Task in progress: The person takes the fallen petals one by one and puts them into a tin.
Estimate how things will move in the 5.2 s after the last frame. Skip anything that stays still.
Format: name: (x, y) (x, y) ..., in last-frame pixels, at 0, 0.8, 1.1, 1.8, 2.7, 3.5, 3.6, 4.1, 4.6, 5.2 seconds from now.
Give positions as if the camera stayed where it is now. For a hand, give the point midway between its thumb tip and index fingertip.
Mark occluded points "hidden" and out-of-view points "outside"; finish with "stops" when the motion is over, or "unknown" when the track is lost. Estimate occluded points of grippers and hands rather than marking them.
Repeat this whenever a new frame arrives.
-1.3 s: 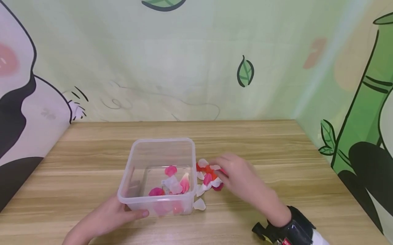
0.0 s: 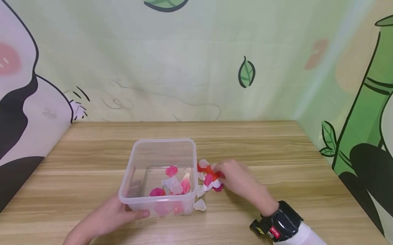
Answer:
red petal: (215, 174) (216, 173) (216, 170) (219, 165) (222, 170) (223, 168) stops
pink petal: (208, 180) (213, 179) (214, 178) (218, 173) (219, 172) (221, 176) (220, 175) (223, 173) (216, 174) (213, 171)
right hand: (212, 174) (216, 168) (216, 164) (216, 160) (219, 166) (220, 168) (219, 168) (219, 164) (216, 164) (214, 166)

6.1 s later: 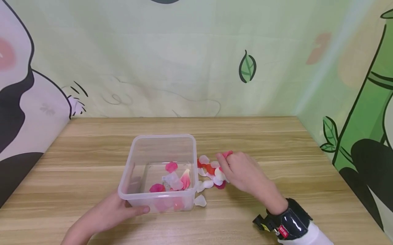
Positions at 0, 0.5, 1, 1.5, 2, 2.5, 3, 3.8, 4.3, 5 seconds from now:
red petal: hidden hidden hidden hidden hidden hidden (223, 160) (215, 154) (209, 156) (199, 157)
pink petal: (227, 154) (224, 159) (221, 163) (219, 167) (222, 170) (222, 175) (218, 167) (213, 161) (206, 161) (218, 212)
right hand: (220, 162) (216, 168) (214, 168) (216, 163) (219, 163) (219, 167) (215, 160) (210, 153) (206, 153) (197, 155)

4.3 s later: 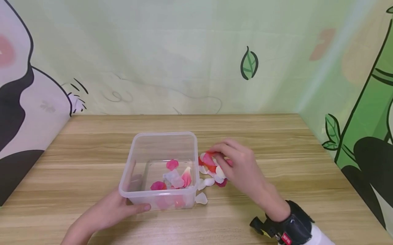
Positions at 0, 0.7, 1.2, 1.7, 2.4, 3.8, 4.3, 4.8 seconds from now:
red petal: (210, 154) (200, 155) (189, 166) (188, 180) stops
pink petal: (208, 159) (219, 210) (219, 210) (219, 210) (219, 210) (218, 211) (217, 208) (211, 181)
right hand: (207, 151) (198, 154) (189, 161) (189, 161) (197, 164) (212, 202) (215, 195) (211, 175)

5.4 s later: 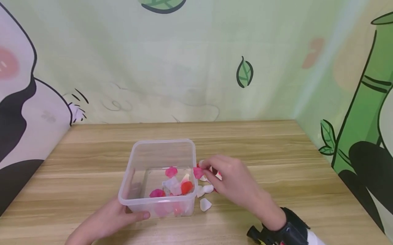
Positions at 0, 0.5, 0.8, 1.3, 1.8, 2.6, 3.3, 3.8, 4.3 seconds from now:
pink petal: (198, 172) (187, 176) (184, 188) hidden hidden hidden hidden hidden hidden
magenta petal: hidden hidden hidden hidden (224, 173) (224, 172) (224, 167) (224, 168) (211, 163)
right hand: (199, 168) (189, 171) (187, 170) (208, 158) (221, 169) (221, 172) (223, 168) (222, 166) (212, 164)

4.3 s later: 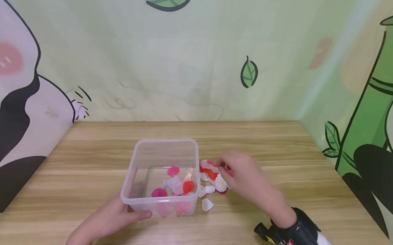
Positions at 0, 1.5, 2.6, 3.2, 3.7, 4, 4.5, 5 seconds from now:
magenta petal: (213, 163) (169, 187) stops
right hand: (215, 164) (195, 173) (219, 178) (219, 182) (217, 182) (216, 184) (218, 181) (219, 172)

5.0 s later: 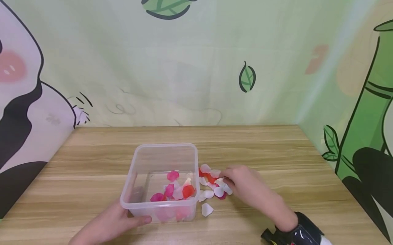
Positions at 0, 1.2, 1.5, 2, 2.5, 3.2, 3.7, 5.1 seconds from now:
cream petal: (222, 183) (190, 182) (187, 189) (187, 195) stops
white petal: (207, 210) (207, 210) (207, 210) (207, 210) (207, 210) (206, 211) (207, 212) (212, 216)
right hand: (218, 176) (195, 177) (190, 182) (196, 177) (208, 187) (206, 208) (210, 211) (210, 206)

